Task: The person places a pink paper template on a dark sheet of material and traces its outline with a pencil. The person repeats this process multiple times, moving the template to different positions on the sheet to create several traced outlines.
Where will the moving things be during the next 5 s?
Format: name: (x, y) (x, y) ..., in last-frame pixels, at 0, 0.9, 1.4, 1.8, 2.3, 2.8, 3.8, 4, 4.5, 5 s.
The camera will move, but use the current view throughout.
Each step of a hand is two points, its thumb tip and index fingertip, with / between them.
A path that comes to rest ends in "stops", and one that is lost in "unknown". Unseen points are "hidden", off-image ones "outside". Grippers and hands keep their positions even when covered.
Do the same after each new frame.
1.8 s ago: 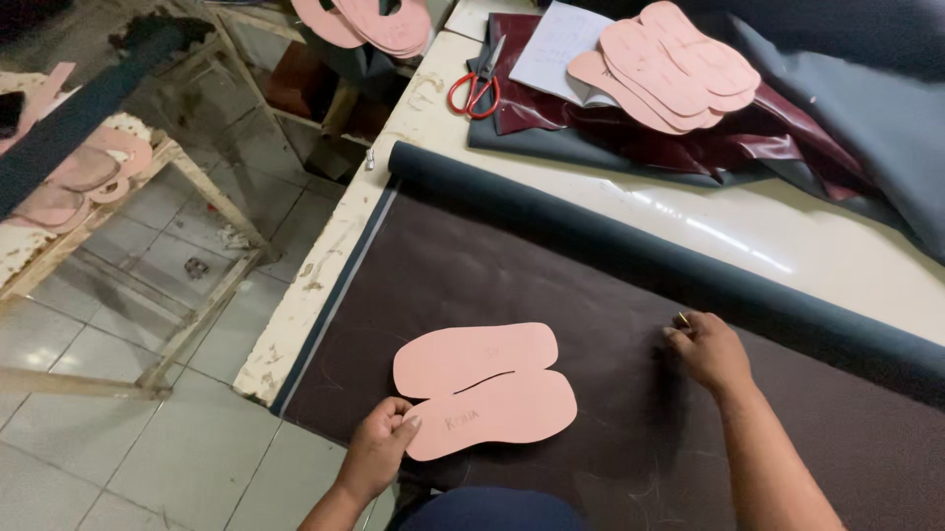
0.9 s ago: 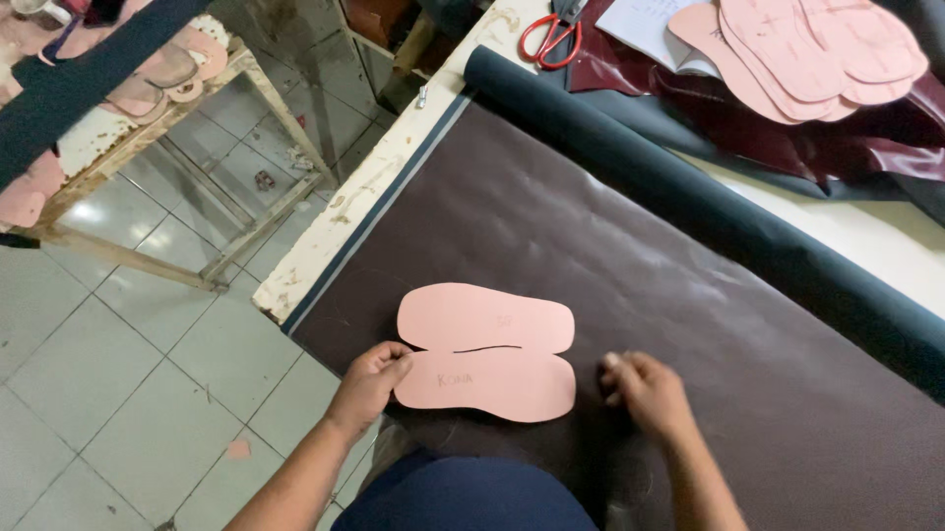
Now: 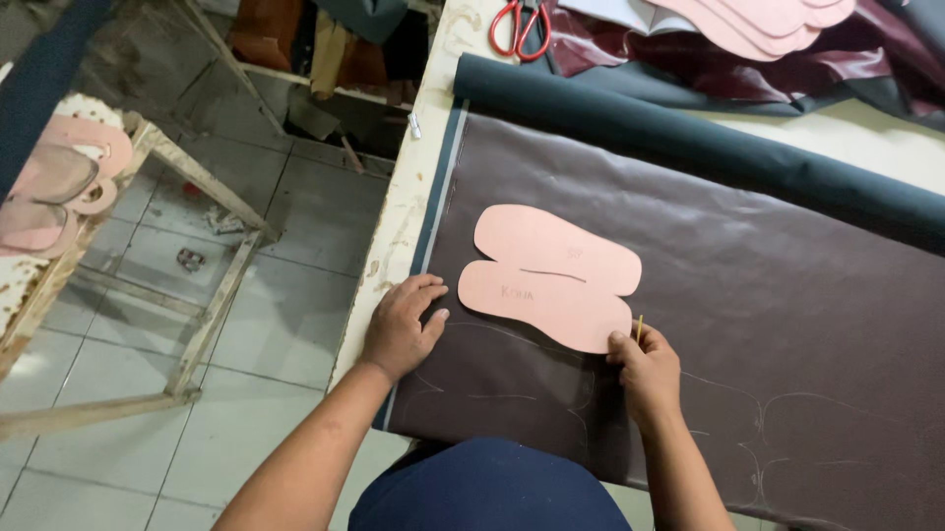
pink double-sole paper template with handwritten label: (549, 279) (589, 141) outside stops
pink double-sole paper template, plain on one side: (805, 6) (805, 6) outside outside (719, 183) (556, 323) (529, 274) (530, 269) (525, 272) (522, 275)
thin yellow pencil: (639, 329) (694, 193) (778, 23) (889, 39) (767, 291) (655, 340) (619, 325) (616, 320) stops
left hand: (443, 314)/(441, 291) (424, 327)/(422, 299) (411, 341)/(409, 324) (412, 342)/(410, 318) (441, 310)/(433, 281) (457, 292)/(456, 257) (443, 304)/(442, 270) (443, 301)/(443, 270) (439, 306)/(439, 274) (436, 308)/(435, 279)
right hand: (615, 335)/(614, 325) (674, 206)/(666, 205) (731, 51)/(795, 31) (852, 22)/(876, 25) (734, 284)/(729, 282) (653, 349)/(653, 323) (600, 326)/(605, 309) (597, 322)/(617, 299) (592, 327)/(612, 302) (590, 327)/(610, 302)

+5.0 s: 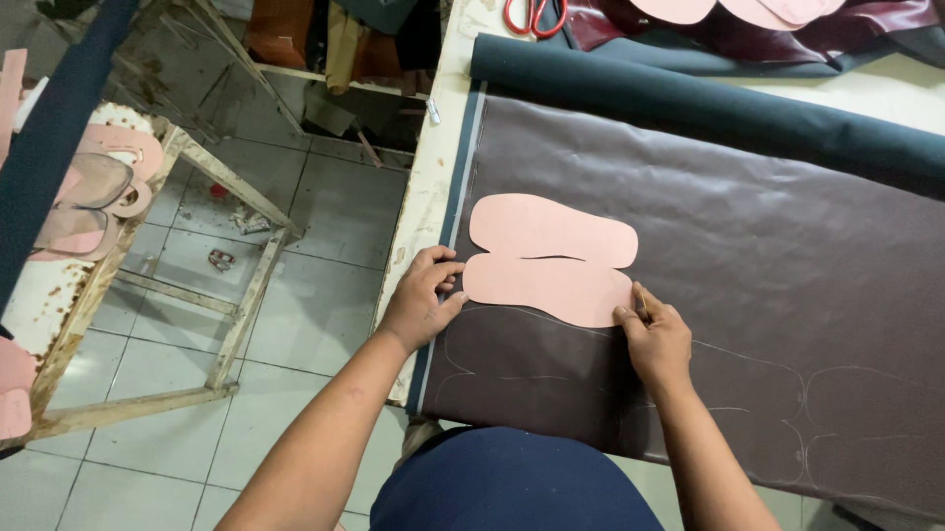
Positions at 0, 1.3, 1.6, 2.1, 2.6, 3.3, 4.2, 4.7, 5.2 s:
thin yellow pencil: (639, 301) (633, 301) (634, 300) (616, 274) (516, 293) hidden (536, 186) (642, 256) (639, 311)
left hand: (463, 298)/(460, 269) (461, 297)/(462, 269) (461, 299)/(462, 269) (543, 332)/(545, 297) (547, 358)/(544, 345) (553, 353)/(556, 347) (545, 329)/(552, 302) (548, 343)/(560, 304) (555, 338)/(557, 312)
right hand: (620, 309)/(639, 284) (617, 309)/(633, 289) (617, 311)/(634, 289) (606, 279)/(614, 265) (512, 297)/(514, 295) (464, 274)/(465, 271) (533, 190)/(537, 185) (639, 257)/(646, 251) (640, 314)/(643, 308)

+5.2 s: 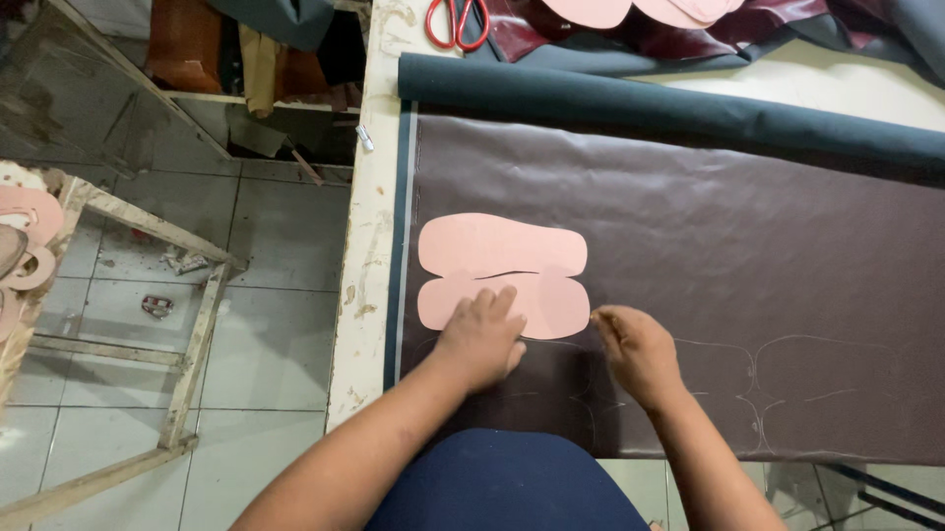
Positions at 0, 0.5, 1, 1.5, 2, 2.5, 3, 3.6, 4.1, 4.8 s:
pink double-sole paper template, plain on one side: (503, 276) (505, 275) (503, 276) (504, 275) (503, 275) (496, 280) (616, 284) (658, 274) (651, 279) (650, 280)
thin yellow pencil: (596, 314) (481, 327) (525, 272) (517, 274) (511, 279) (597, 302) (716, 320) (760, 309) (737, 307) (737, 311)
left hand: (519, 353)/(518, 325) (498, 280)/(513, 294) (496, 328)/(509, 311) (495, 329)/(506, 315) (494, 332)/(503, 319) (486, 336)/(497, 305) (484, 321)/(473, 266) (561, 327)/(557, 293) (580, 328)/(574, 296) (580, 329)/(574, 297)
right hand: (598, 318)/(600, 311) (497, 338)/(488, 326) (524, 273)/(518, 270) (515, 277)/(516, 272) (511, 283)/(507, 276) (580, 305)/(583, 297) (689, 326)/(708, 314) (733, 314)/(740, 294) (712, 315)/(723, 295) (712, 317)/(721, 300)

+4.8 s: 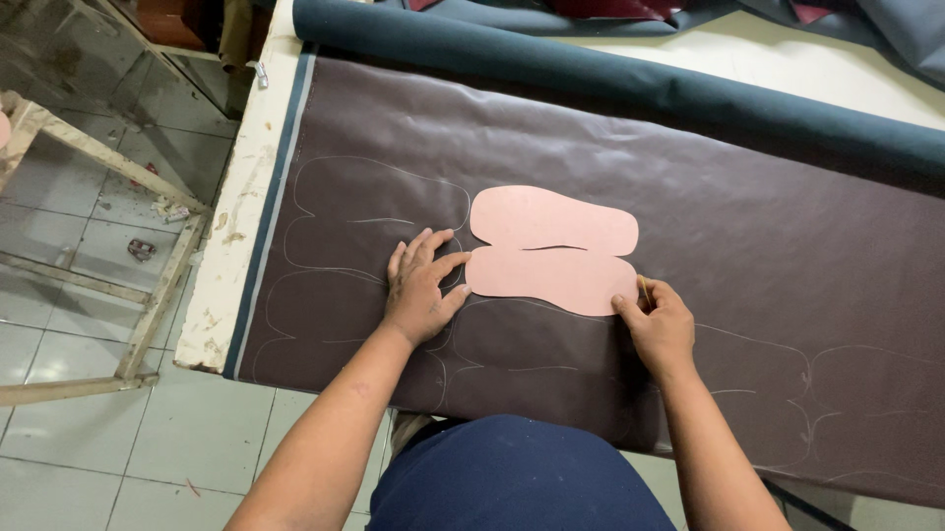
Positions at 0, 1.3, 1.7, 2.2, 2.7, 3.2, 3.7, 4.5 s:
thin yellow pencil: (647, 295) (501, 263) (465, 263) (478, 221) (566, 178) (645, 242) (643, 304) (481, 285)
left hand: (468, 290)/(467, 258) (522, 322)/(530, 291) (521, 325)/(529, 306) (523, 311)/(532, 283) (520, 309)/(532, 280) (517, 316)/(534, 283) (523, 303)/(535, 286) (522, 239)/(531, 264)
right hand: (618, 299)/(635, 283) (501, 260)/(501, 255) (463, 262)/(469, 258) (483, 223)/(484, 223) (562, 182)/(569, 179) (643, 242)/(646, 239) (641, 309)/(645, 301) (489, 294)/(479, 284)

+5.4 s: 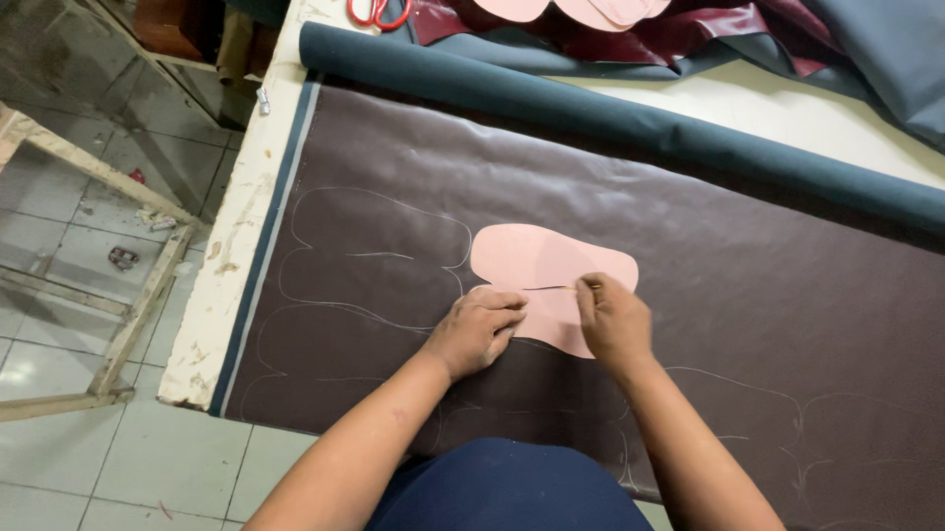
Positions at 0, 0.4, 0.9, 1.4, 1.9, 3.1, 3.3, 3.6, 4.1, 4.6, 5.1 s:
pink double-sole paper template, plain on one side: (552, 288) (551, 287) (543, 290) (638, 327) (736, 337) (708, 318) (708, 318) (708, 318) (706, 315) (696, 312) (711, 314)
thin yellow pencil: (582, 286) (565, 286) (634, 319) (733, 368) (840, 421) (803, 372) (802, 372) (798, 371) (778, 335) (641, 336) (666, 306)
left hand: (511, 330)/(523, 316) (509, 332)/(519, 320) (510, 339)/(517, 312) (507, 339)/(500, 290) (510, 333)/(502, 290) (630, 358)/(625, 325) (629, 358)/(625, 325) (633, 357)/(627, 325) (680, 380)/(682, 357) (671, 395)/(668, 380) (688, 384)/(686, 365)
right hand: (579, 285)/(583, 283) (564, 292)/(564, 287) (621, 323)/(624, 318) (703, 378)/(722, 372) (810, 408)/(819, 397) (769, 367)/(777, 366) (770, 368)/(778, 366) (769, 366)/(778, 364) (762, 339)/(770, 332) (642, 341)/(638, 336) (669, 309)/(665, 307)

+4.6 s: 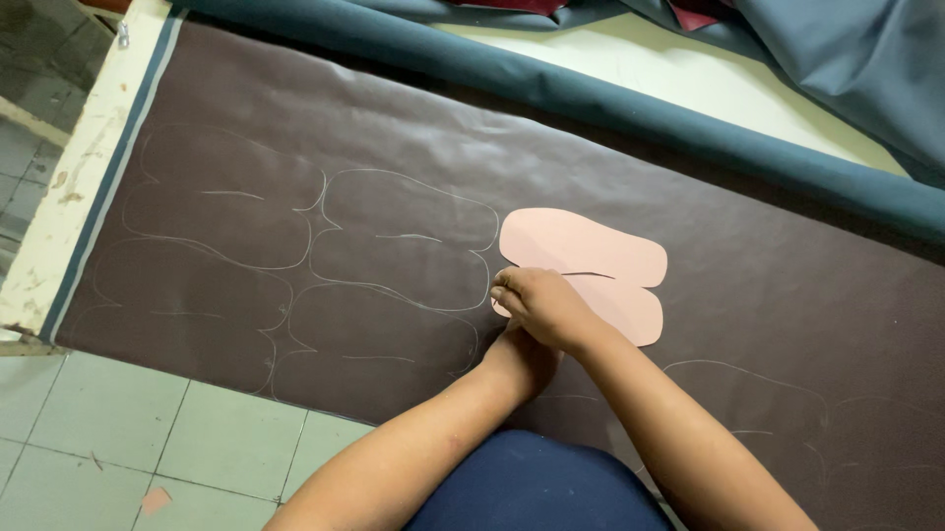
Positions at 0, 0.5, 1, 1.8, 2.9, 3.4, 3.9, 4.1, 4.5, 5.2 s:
thin yellow pencil: (498, 289) (529, 261) (548, 200) (663, 285) (510, 312) (617, 284) (589, 277) (647, 279) (607, 284) (647, 340)
left hand: (546, 358)/(551, 344) (557, 344)/(559, 326) (555, 341)/(565, 309) (550, 345)/(568, 312) (557, 273)/(557, 294) (543, 315)/(554, 308) (546, 315)/(559, 307) (545, 316)/(556, 308) (543, 321)/(554, 308) (541, 327)/(542, 280)
right hand: (494, 293)/(497, 290) (529, 263)/(530, 262) (545, 200)/(547, 198) (658, 286)/(659, 282) (517, 328)/(507, 311) (611, 285)/(605, 284) (591, 277)/(587, 275) (635, 275)/(636, 276) (602, 282)/(593, 282) (634, 344)/(632, 342)

